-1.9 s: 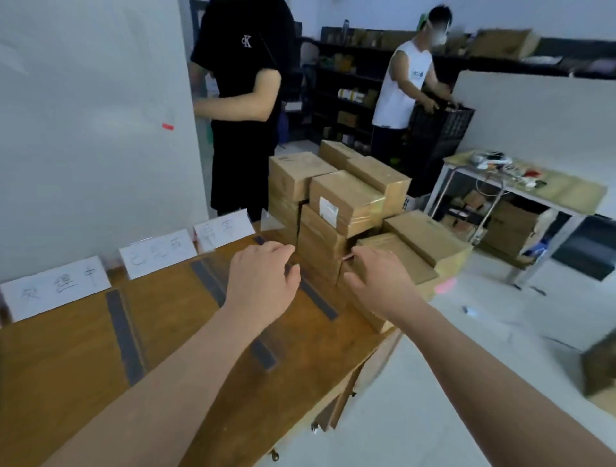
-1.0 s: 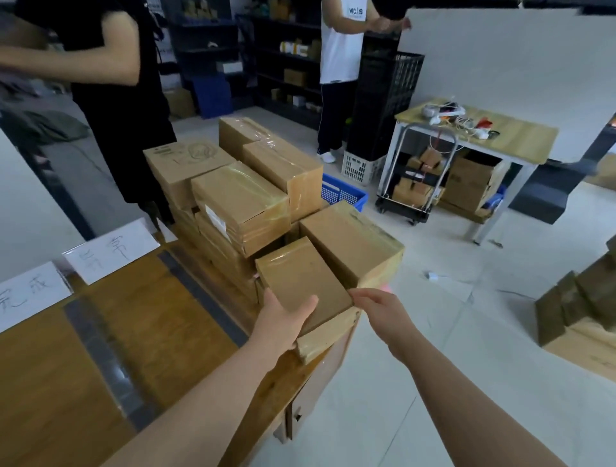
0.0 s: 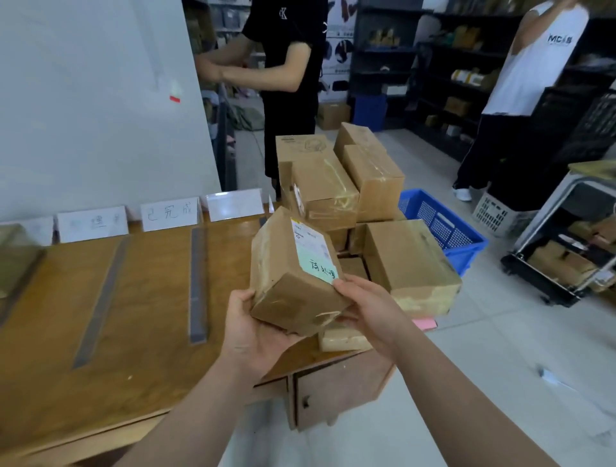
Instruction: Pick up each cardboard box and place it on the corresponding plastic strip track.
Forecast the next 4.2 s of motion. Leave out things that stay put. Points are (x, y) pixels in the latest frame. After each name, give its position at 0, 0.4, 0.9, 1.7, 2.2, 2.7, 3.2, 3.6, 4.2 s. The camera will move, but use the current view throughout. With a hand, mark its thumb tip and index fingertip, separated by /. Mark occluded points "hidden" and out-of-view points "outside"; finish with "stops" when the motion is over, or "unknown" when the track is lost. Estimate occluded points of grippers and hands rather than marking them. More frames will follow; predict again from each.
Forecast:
cardboard box with green 待处理 note: (295, 272) (264, 263) (62, 271) outside outside outside outside outside outside
left hand: (261, 288)/(289, 276) (219, 274)/(223, 258) (17, 283)/(44, 282) outside outside outside outside outside outside
right hand: (333, 283)/(326, 280) (297, 269)/(296, 256) (114, 264)/(127, 241) outside outside outside outside outside outside/(38, 261)

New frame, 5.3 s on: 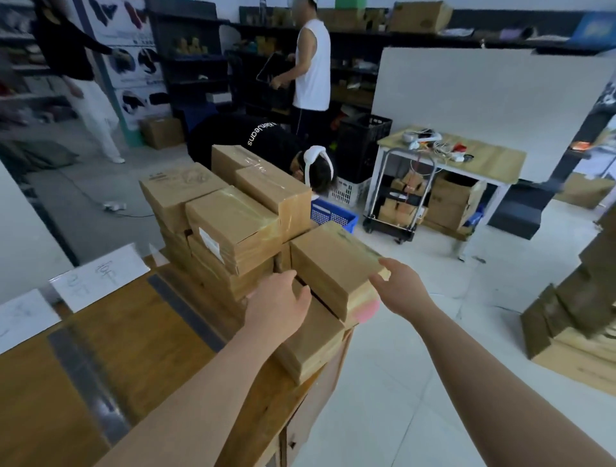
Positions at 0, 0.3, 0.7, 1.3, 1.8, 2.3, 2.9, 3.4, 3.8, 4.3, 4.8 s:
cardboard box with pink 待处理 note: (339, 267) (339, 266) (338, 264) (354, 267) (356, 267) (345, 277) (185, 377) outside hidden hidden hidden
left hand: (308, 283)/(295, 265) (335, 268)/(309, 253) (356, 262)/(313, 255) (355, 262)/(367, 265) (341, 285)/(330, 270) (344, 290)/(312, 282) (135, 430)/(123, 414) unknown
right hand: (372, 274)/(379, 261) (380, 258)/(387, 252) (377, 253)/(368, 256) (391, 253)/(381, 249) (391, 259)/(381, 262) (374, 267)/(367, 262) (225, 349)/(224, 335) outside unknown

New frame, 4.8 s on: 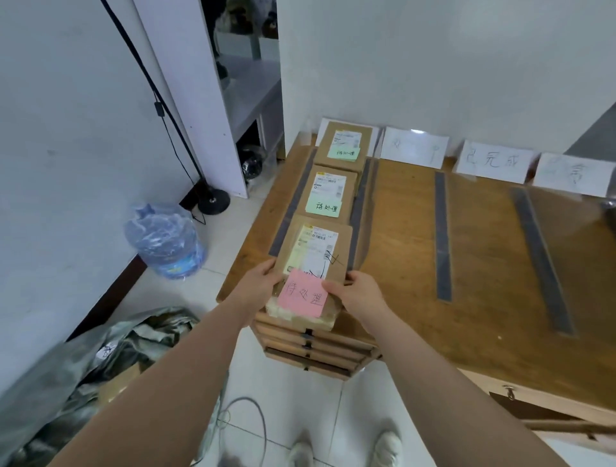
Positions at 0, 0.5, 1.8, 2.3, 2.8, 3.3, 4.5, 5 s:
cardboard box with pink 待处理 note: (311, 270) (308, 268) (333, 262) stops
left hand: (282, 269)/(289, 258) (279, 270)/(285, 260) outside outside outside outside outside outside
right hand: (323, 282)/(330, 279) (319, 284)/(330, 275) outside outside outside outside outside outside

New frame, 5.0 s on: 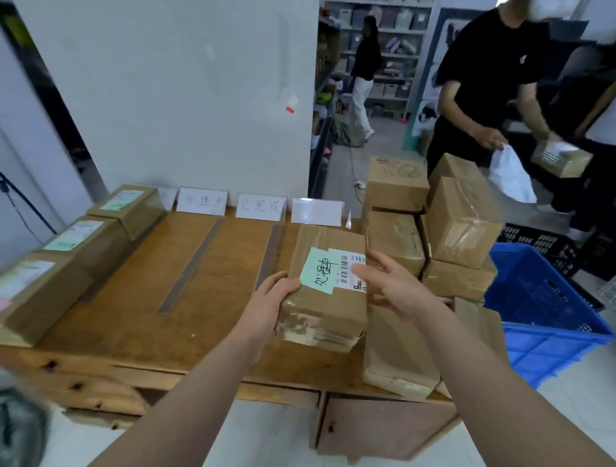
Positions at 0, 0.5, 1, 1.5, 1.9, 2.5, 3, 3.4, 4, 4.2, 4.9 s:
cardboard box with green 处理中 note: (325, 286) (202, 259) (166, 223) (169, 203) (184, 211) (199, 222) (202, 225) (197, 221) (192, 216) stops
left hand: (300, 280)/(294, 276) (137, 237)/(151, 247) (96, 218)/(103, 223) (117, 184)/(124, 184) (146, 194)/(143, 196) (165, 205)/(162, 203) (167, 209)/(162, 206) (164, 203)/(162, 196) (165, 194)/(173, 186) (192, 212)/(204, 202) (349, 332)/(356, 311)
right hand: (350, 267)/(360, 251) (208, 221)/(221, 234) (158, 196)/(190, 207) (178, 189)/(191, 197) (181, 196)/(192, 202) (194, 209)/(205, 213) (197, 213)/(211, 216) (189, 206)/(204, 205) (195, 208)/(214, 198) (224, 231)/(246, 220) (403, 368)/(426, 359)

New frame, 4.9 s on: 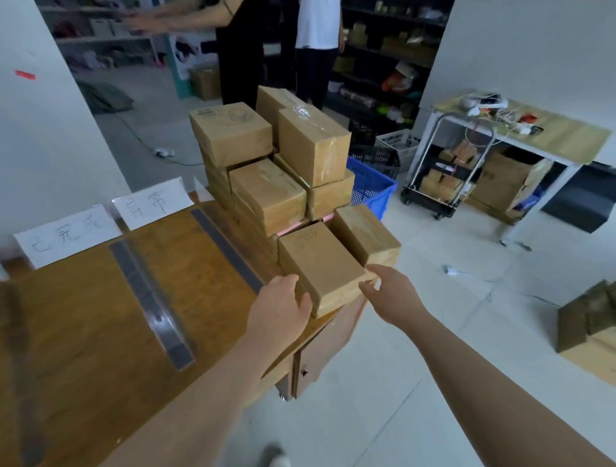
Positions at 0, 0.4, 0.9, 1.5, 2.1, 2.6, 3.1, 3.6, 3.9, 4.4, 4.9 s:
cardboard box with green 已完成 note: (322, 267) (320, 266) (326, 283) (343, 299) (350, 281) (282, 265) (123, 284) (71, 275) (79, 268) stops
left hand: (310, 288)/(298, 268) (324, 283)/(307, 262) (352, 289)/(307, 287) (350, 312)/(356, 317) (356, 291)/(333, 290) (297, 288)/(264, 280) (55, 316)/(54, 313) (3, 293)/(17, 286) (26, 279)/(28, 275) (41, 279)/(41, 275) (42, 280)/(34, 274)
right hand: (361, 282)/(366, 265) (360, 274)/(366, 264) (372, 281)/(366, 280) (393, 294)/(382, 294) (397, 290)/(392, 284) (326, 267)/(325, 254) (129, 278)/(150, 263) (69, 272)/(81, 255) (78, 261)/(87, 250) (86, 263)/(97, 251) (85, 258)/(96, 245)

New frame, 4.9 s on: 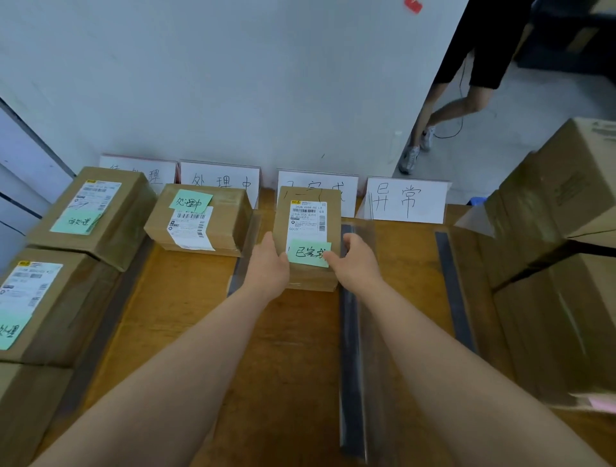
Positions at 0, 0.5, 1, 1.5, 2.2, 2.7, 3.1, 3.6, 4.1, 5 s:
cardboard box with green 异常 note: outside outside outside outside outside outside outside outside (557, 430) (424, 267)
left hand: (282, 251)/(279, 237) (330, 303)/(324, 272) outside/(545, 451) outside outside outside outside outside outside (447, 276)/(435, 266)
right hand: (326, 251)/(339, 237) (380, 317)/(397, 287) outside outside outside outside outside outside outside (482, 277)/(473, 262)

